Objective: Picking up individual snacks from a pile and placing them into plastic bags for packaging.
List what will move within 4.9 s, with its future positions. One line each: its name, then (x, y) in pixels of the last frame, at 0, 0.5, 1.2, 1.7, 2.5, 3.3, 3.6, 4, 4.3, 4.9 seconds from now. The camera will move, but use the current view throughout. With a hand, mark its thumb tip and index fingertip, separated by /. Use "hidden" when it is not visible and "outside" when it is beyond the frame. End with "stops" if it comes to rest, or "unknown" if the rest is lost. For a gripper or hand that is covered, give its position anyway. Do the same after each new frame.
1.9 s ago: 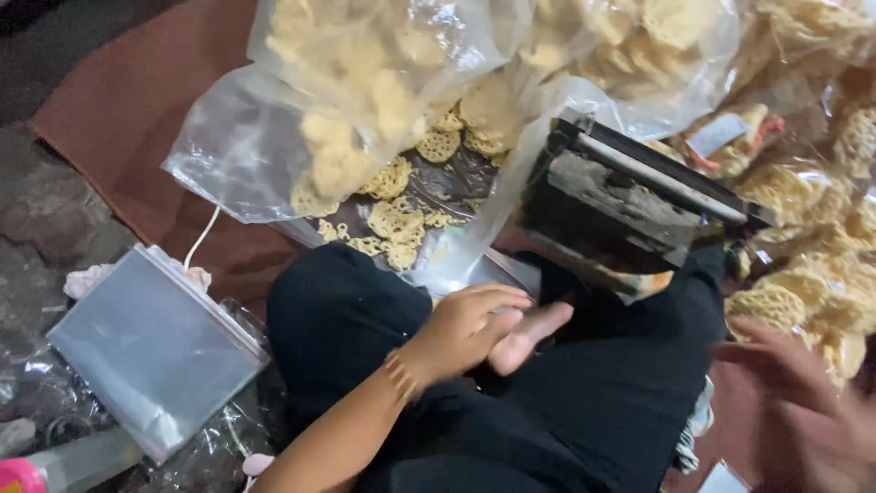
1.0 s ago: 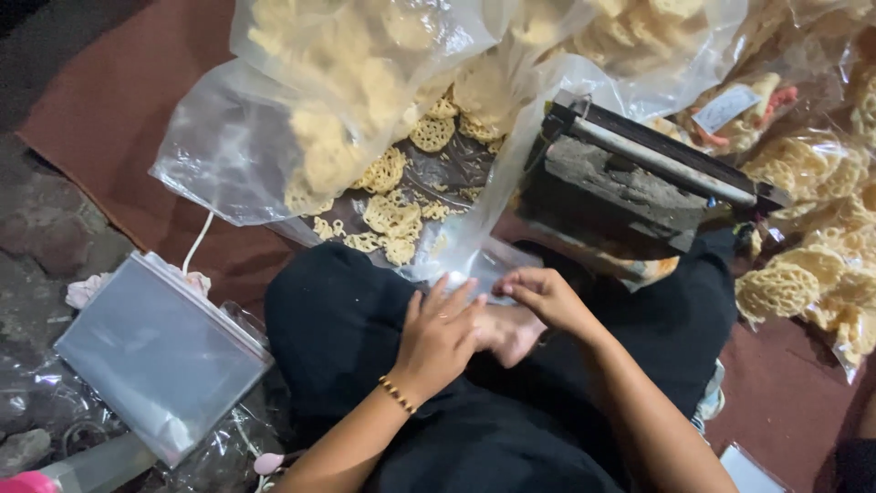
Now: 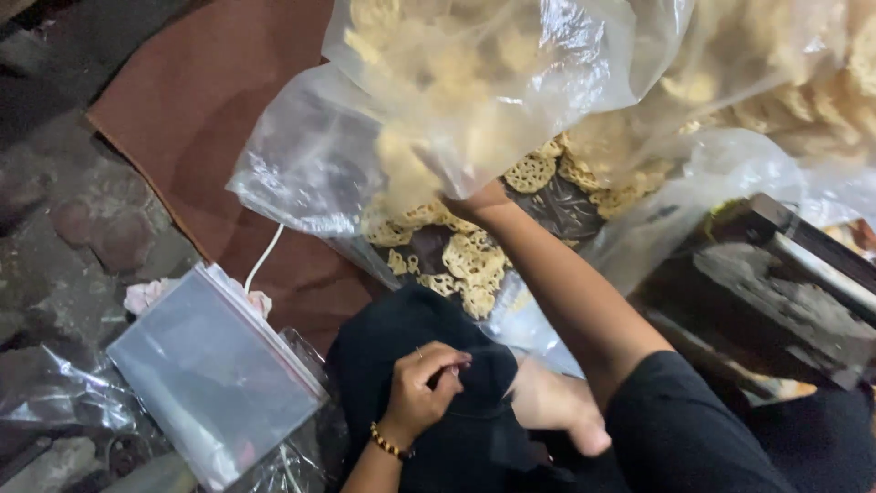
small clear plastic bag: (469, 386) (463, 378) (469, 364) (473, 361) (474, 365) (475, 364) (475, 363) (478, 362) (478, 365) (477, 358)
left hand: (453, 377)/(468, 361) (449, 358)/(453, 335) (456, 357)/(462, 333) (453, 353)/(460, 331) (455, 351)/(463, 331) (454, 351)/(461, 333) (455, 350)/(460, 334) (457, 350)/(464, 331) stops
right hand: (485, 220)/(481, 199) (478, 185)/(480, 177) (504, 242)/(489, 221) (500, 247)/(503, 208) (491, 220)/(504, 206) (513, 233)/(501, 218) (515, 253)/(505, 222) (486, 251)/(500, 227) (496, 243)/(499, 235) (511, 244)/(523, 229)

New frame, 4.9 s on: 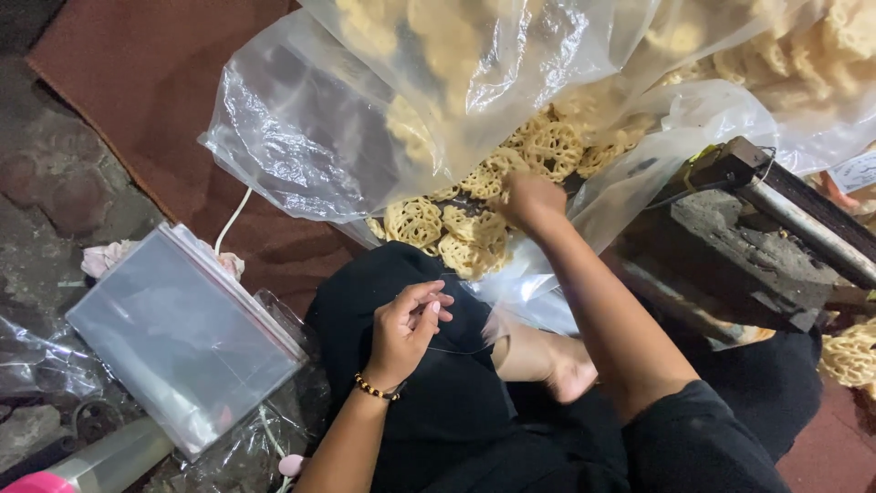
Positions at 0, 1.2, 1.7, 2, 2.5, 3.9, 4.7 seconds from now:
small clear plastic bag: (456, 316) (454, 321) (456, 323) (462, 296) (428, 329) (553, 378) (546, 409)
round lattice cracker: hidden hidden (544, 197) (544, 197) (536, 182) (560, 380) (546, 408)
left hand: (435, 304)/(444, 284) (432, 305)/(440, 288) (438, 306)/(441, 287) (463, 340)/(472, 330) (380, 340)/(390, 330) (552, 389)/(563, 349) (544, 389)/(538, 380)
right hand: (494, 204)/(507, 190) (469, 203)/(462, 195) (467, 300)/(457, 288) (521, 232)/(502, 238) (518, 191)/(535, 146) (596, 396)/(585, 359) (564, 403)/(539, 336)

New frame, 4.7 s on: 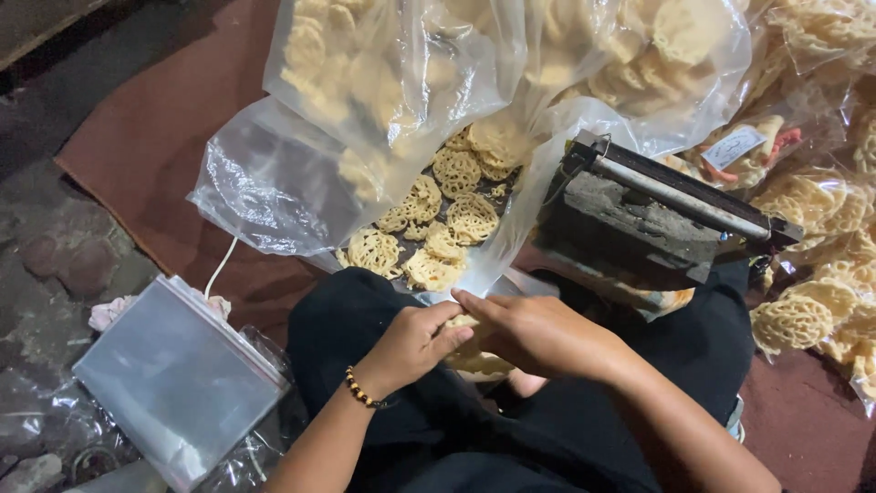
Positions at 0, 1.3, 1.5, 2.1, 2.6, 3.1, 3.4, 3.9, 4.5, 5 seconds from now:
small clear plastic bag: (475, 349) (417, 366) (402, 347) (455, 323) (465, 347) (455, 375) (456, 374) (455, 366) (428, 375) (383, 329)
round lattice cracker: (475, 349) (422, 377) (404, 361) (454, 327) (460, 356) (450, 388) (451, 391) (453, 385) (426, 391) (399, 350)
round lattice cracker: (434, 267) (424, 261) (445, 228) (489, 259) (495, 307) (478, 335) (469, 348) (456, 358) (426, 384) (390, 335)
left hand: (467, 330)/(467, 329) (403, 399)/(420, 365) (393, 387)/(395, 348) (441, 350)/(436, 300) (459, 366)/(455, 316) (440, 347)/(457, 340) (440, 335)/(465, 326) (452, 347)/(457, 329) (394, 357)/(427, 317) (378, 333)/(385, 305)
right hand: (488, 342)/(462, 292) (424, 269)/(425, 244) (433, 252)/(428, 242) (485, 245)/(481, 217) (502, 284)/(504, 263) (502, 315)/(508, 305) (491, 334)/(494, 319) (478, 328)/(474, 315) (444, 344)/(417, 325) (446, 212)/(435, 200)

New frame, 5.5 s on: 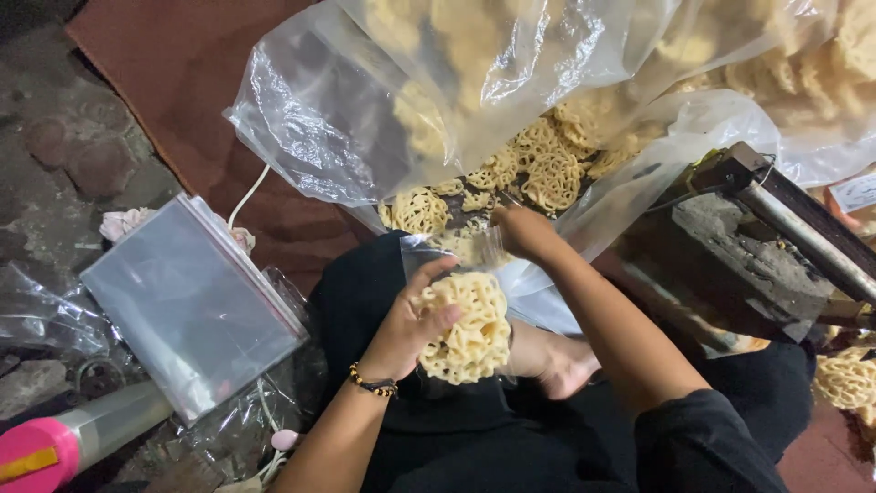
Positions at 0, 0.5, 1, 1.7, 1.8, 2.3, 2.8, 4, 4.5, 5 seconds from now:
small clear plastic bag: (460, 312) (499, 376) (510, 435) (646, 453) (662, 446) (726, 440) (811, 432) (768, 444) outside outside
round lattice cracker: (463, 337) (495, 392) (505, 460) hidden hidden hidden hidden hidden hidden hidden
round lattice cracker: (465, 320) (500, 379) (509, 443) hidden hidden hidden hidden hidden hidden hidden
pale lattice cracker: (479, 244) (513, 317) (530, 412) (648, 449) (664, 443) (724, 442) (811, 432) (764, 451) outside outside
left hand: (463, 313)/(456, 262) (516, 396)/(503, 317) (522, 422)/(527, 377) (653, 448)/(677, 397) (655, 423)/(677, 408) (693, 409)/(697, 394) (761, 406)/(764, 404) (799, 422)/(800, 421) (742, 490)/(748, 481) outside
right hand: (504, 227)/(496, 227) (547, 323)/(543, 304) (559, 450)/(551, 398) (708, 432)/(697, 423) (726, 438)/(724, 422) (797, 465)/(808, 459) (853, 461)/(861, 461) (785, 414)/(796, 397) outside outside

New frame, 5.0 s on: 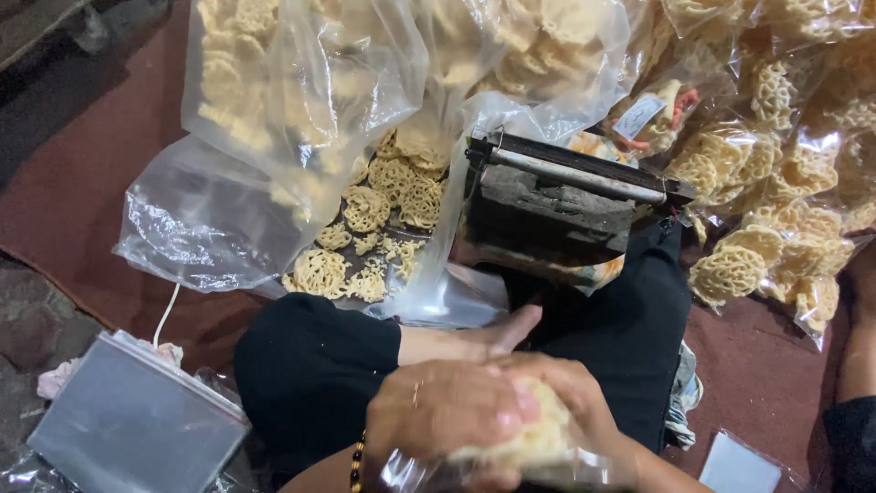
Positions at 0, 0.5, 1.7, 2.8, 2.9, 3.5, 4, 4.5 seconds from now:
small clear plastic bag: (513, 441) (567, 307) hidden hidden hidden hidden hidden hidden
pale lattice cracker: (527, 425) (567, 307) hidden hidden hidden hidden hidden hidden
small clear plastic bag: hidden hidden (463, 295) (289, 315) (286, 310) (346, 342) (438, 348) (450, 354)
round lattice cracker: hidden hidden hidden (422, 186) (419, 192) (403, 253) (440, 332) (446, 343)
left hand: (525, 480)/(505, 436) (421, 380)/(463, 306) (464, 333)/(463, 297) (282, 349)/(281, 331) (276, 350)/(283, 336) (313, 343)/(295, 298) (404, 328)/(405, 317) (427, 365)/(432, 304)
right hand: (508, 443)/(497, 382) (592, 349)/(575, 317) (688, 354)/(705, 358) (402, 214)/(421, 172) (410, 208)/(407, 178) (424, 242)/(419, 227) (469, 337)/(459, 316) (466, 356)/(462, 333)

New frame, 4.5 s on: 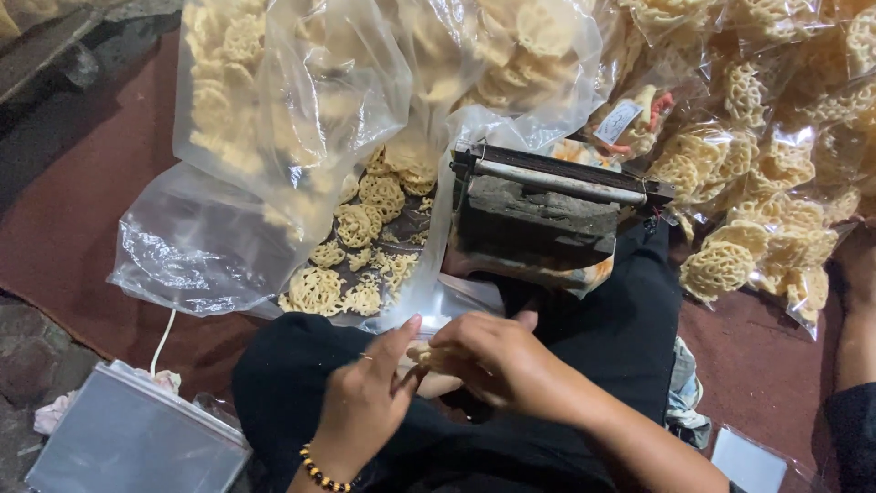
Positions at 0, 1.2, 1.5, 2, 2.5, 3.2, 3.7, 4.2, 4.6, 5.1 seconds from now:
small clear plastic bag: (431, 367) (358, 408) (374, 404) (350, 344) (393, 368) (393, 422) (350, 428) (335, 411) (338, 398) (327, 335)
round lattice cracker: (427, 356) (362, 420) (376, 418) (353, 360) (394, 381) (397, 441) (362, 459) (350, 441) (355, 425) (326, 347)
round lattice cracker: hidden (363, 193) (367, 188) (363, 217) (376, 297) (364, 396) (333, 433) (318, 414) (325, 399) (310, 334)
pale lattice cracker: hidden hidden hidden hidden hidden hidden hidden hidden (347, 246) (350, 206)
left hand: (412, 380)/(412, 318) (336, 400)/(349, 369) (355, 411)/(362, 371) (336, 385)/(335, 346) (374, 400)/(379, 346) (376, 393)/(388, 363) (339, 448)/(354, 412) (324, 445)/(344, 388) (334, 430)/(340, 385) (340, 365)/(310, 324)
right hand: (445, 368)/(440, 345) (355, 241)/(355, 232) (359, 224)/(360, 191) (378, 208)/(375, 179) (421, 301)/(389, 268) (401, 384)/(393, 377) (344, 284)/(341, 280) (342, 255)/(325, 252) (364, 258)/(355, 256) (356, 261)/(348, 211)

